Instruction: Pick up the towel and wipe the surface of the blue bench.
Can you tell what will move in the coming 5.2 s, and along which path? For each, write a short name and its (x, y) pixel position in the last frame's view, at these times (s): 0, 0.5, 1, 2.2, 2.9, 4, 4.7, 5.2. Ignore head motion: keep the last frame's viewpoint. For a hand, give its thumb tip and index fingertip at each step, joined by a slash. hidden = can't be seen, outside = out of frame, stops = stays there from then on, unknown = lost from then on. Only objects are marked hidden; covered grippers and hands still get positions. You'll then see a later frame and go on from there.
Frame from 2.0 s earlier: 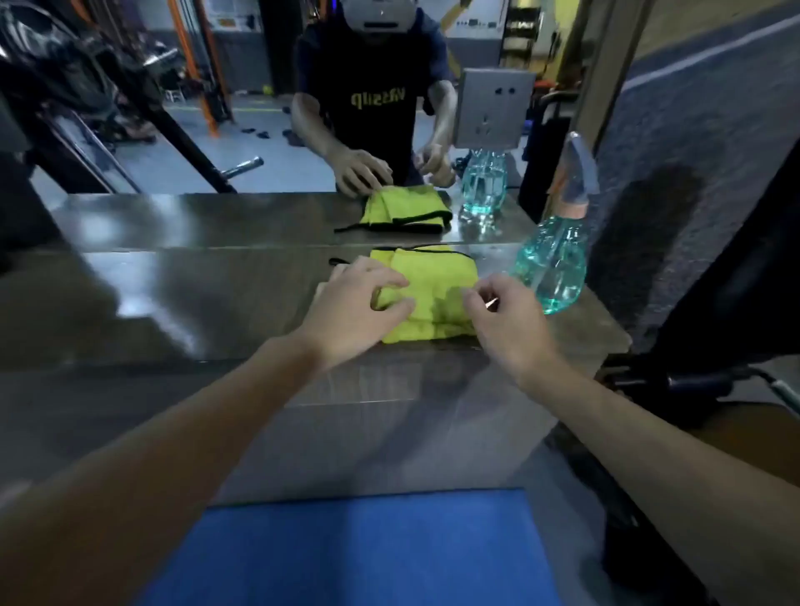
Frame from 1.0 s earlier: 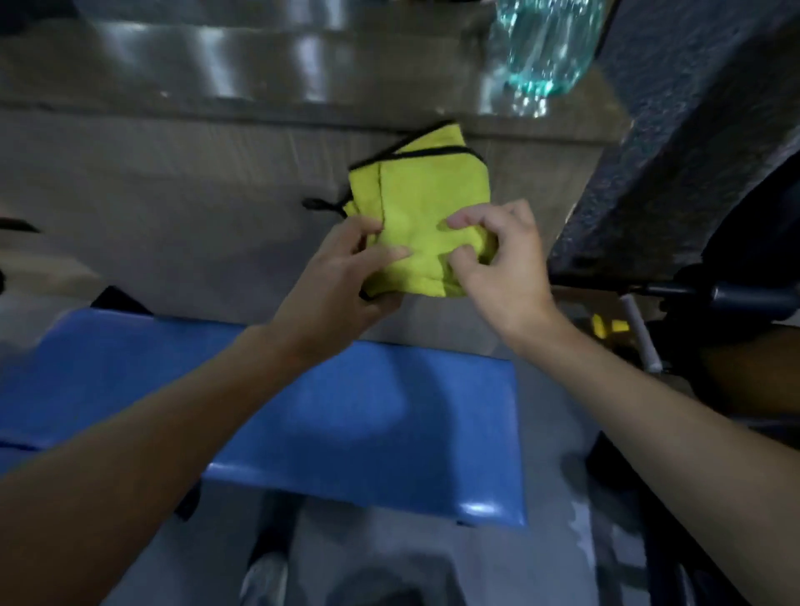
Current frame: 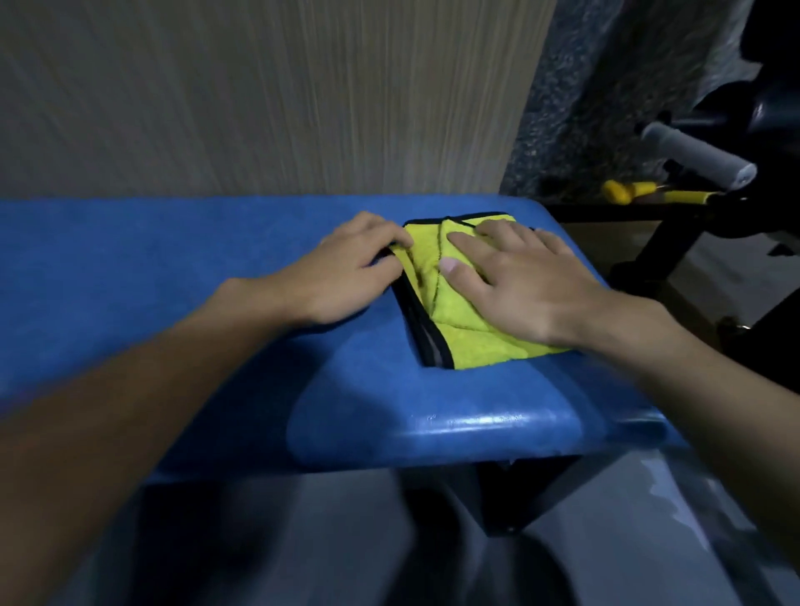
yellow towel with black trim: (480, 291) (520, 320) (557, 342) (553, 338) (512, 219) (551, 305) (508, 226) (557, 364)
left hand: (395, 263)/(413, 246) (427, 295)/(428, 234) (459, 303)/(441, 239) (455, 304)/(430, 254) (465, 317)/(428, 268) (435, 317)/(427, 264) (436, 316)/(428, 265) (444, 357)/(426, 294)
right hand: (445, 259)/(448, 231) (495, 291)/(497, 251) (524, 320)/(507, 266) (509, 321)/(504, 274) (488, 193)/(511, 182) (516, 282)/(527, 249) (477, 209)/(495, 194) (529, 343)/(528, 294)

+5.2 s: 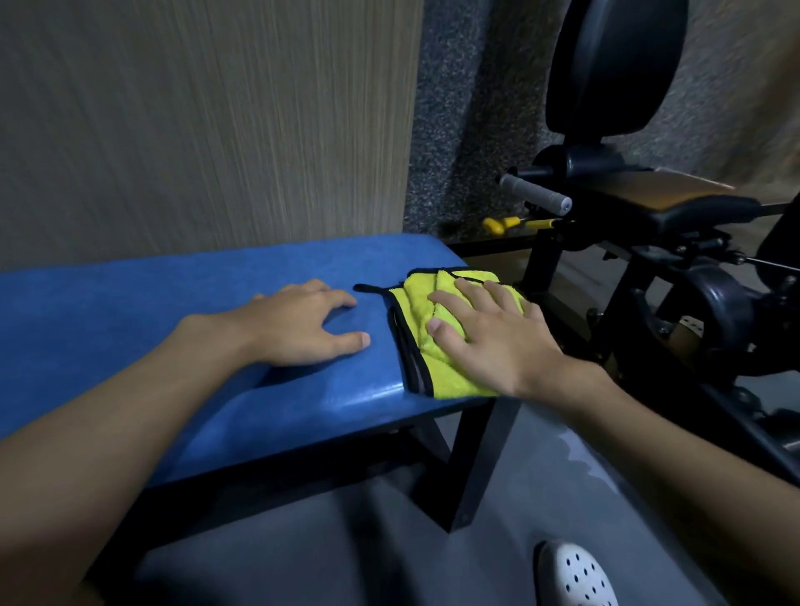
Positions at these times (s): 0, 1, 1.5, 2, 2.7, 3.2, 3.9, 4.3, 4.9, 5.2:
yellow towel with black trim: (456, 334) (387, 250) (408, 291) (431, 346) (376, 250) (396, 294) (394, 312) (366, 254) (381, 303) (394, 358)
left hand: (376, 337)/(357, 304) (332, 324)/(327, 286) (340, 321)/(326, 290) (331, 324)/(318, 296) (319, 324)/(310, 289) (318, 325)/(307, 289) (305, 333)/(293, 300) (299, 333)/(294, 299) (306, 335)/(293, 302) (289, 331)/(274, 300)
right hand: (433, 318)/(430, 292) (359, 237)/(371, 225) (377, 282)/(379, 261) (400, 338)/(398, 297) (343, 240)/(356, 230) (361, 288)/(365, 269) (361, 303)/(365, 281) (335, 246)/(346, 236) (351, 297)/(355, 276) (361, 361)/(361, 311)

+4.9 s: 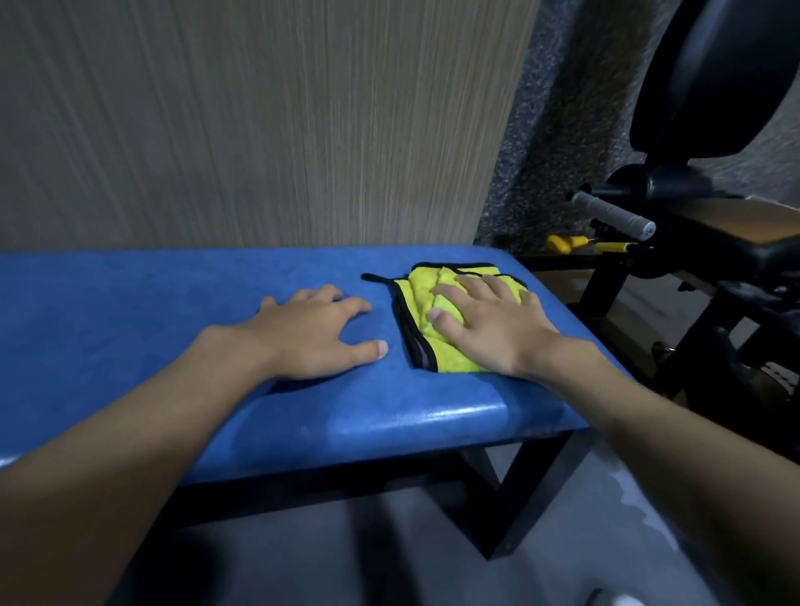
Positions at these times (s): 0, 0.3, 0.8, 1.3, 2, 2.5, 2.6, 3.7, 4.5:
yellow towel with black trim: (460, 317) (483, 379) (441, 291) (431, 264) (468, 393) (438, 320) (430, 297) (445, 381) (402, 262)
left hand: (388, 343)/(371, 306) (373, 337)/(353, 303) (368, 342)/(355, 307) (363, 338)/(355, 306) (355, 346)/(345, 309) (344, 345)/(343, 310) (343, 346)/(344, 308) (334, 357)/(330, 318) (352, 336)/(334, 314)
right hand: (433, 308)/(433, 286) (454, 379)/(445, 325) (406, 284)/(413, 262) (395, 255)/(410, 242) (432, 393)/(433, 329) (404, 308)/(411, 279) (396, 286)/(406, 265) (411, 371)/(410, 326) (371, 249)/(384, 240)

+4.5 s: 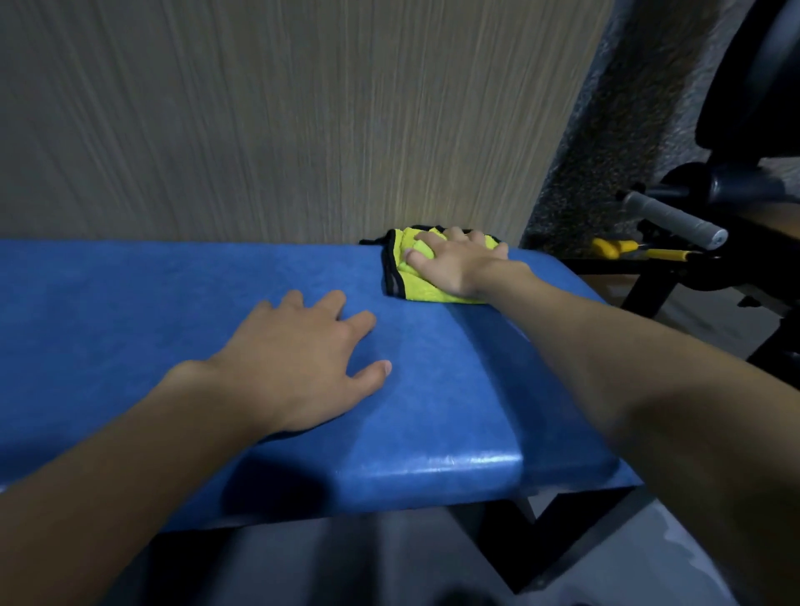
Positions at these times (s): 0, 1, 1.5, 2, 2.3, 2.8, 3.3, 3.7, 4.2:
yellow towel with black trim: (441, 266) (489, 378) (481, 420) (450, 345) (426, 276) (428, 292) (473, 430) (423, 356) (399, 268)
left hand: (391, 358)/(367, 327) (523, 308)/(498, 286) (558, 384)/(510, 322) (530, 333)/(487, 285) (486, 261)/(460, 236) (491, 282)/(462, 249) (582, 432)/(503, 321) (504, 350)/(462, 294) (451, 255)/(429, 228)
right hand: (409, 252)/(422, 240) (572, 325)/(562, 299) (567, 338)/(550, 315) (534, 309)/(515, 293) (529, 318)/(513, 297) (532, 319)/(516, 296) (523, 309)/(513, 299) (499, 298)/(479, 288) (485, 314)/(476, 286)

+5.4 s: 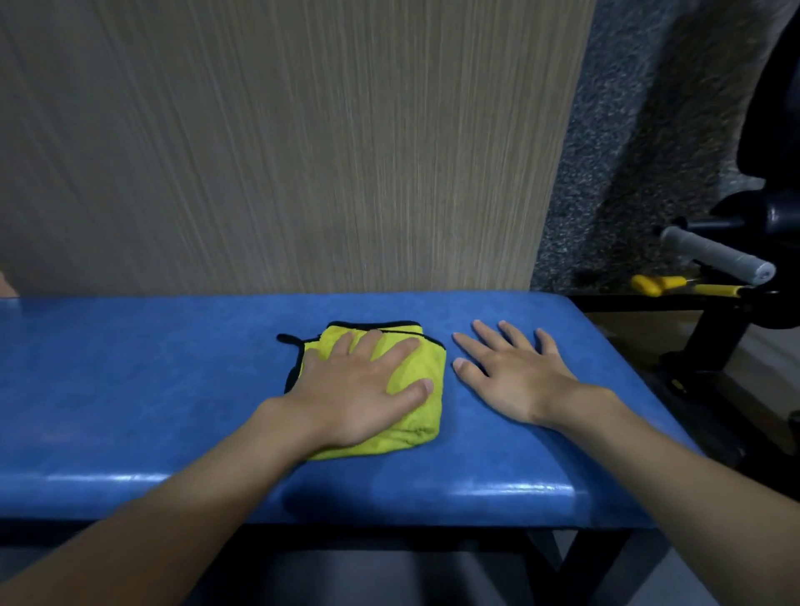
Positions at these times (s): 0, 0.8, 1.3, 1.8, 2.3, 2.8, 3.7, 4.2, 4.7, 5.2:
yellow towel with black trim: (369, 389) (379, 330) (346, 449) (363, 368) (374, 317) (333, 408) (360, 316) (346, 347) (309, 440) (341, 356)
left hand: (427, 382)/(416, 335) (424, 321)/(410, 295) (410, 451)/(398, 372) (415, 357)/(406, 321) (413, 306)/(405, 283) (388, 401)/(385, 351) (403, 303)/(396, 283) (388, 339)/(385, 305) (369, 429)/(370, 366) (387, 345)/(385, 312)
right hand: (456, 359)/(455, 330) (456, 357)/(455, 329) (457, 358)/(457, 331) (446, 351)/(445, 326) (450, 352)/(448, 326) (440, 340)/(444, 319) (423, 372)/(426, 340) stops

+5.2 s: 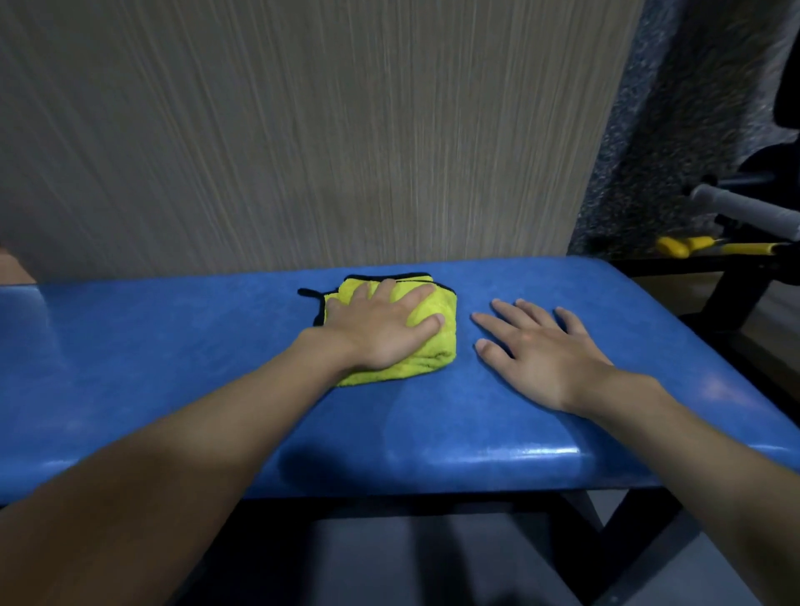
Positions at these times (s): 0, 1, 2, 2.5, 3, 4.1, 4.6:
yellow towel with black trim: (389, 329) (384, 376) (375, 410) (372, 301) (340, 346) (353, 375) (347, 402)
left hand: (439, 315)/(428, 282) (442, 365)/(430, 315) (410, 369)/(405, 342) (378, 292)/(381, 247) (355, 339)/(379, 261) (340, 470)/(312, 287) (333, 408)/(350, 336)
right hand: (479, 337)/(473, 309) (479, 338)/(475, 310) (481, 336)/(476, 309) (480, 335)/(475, 308) (481, 337)/(477, 309) (392, 295)/(374, 297) (382, 344)/(371, 342)

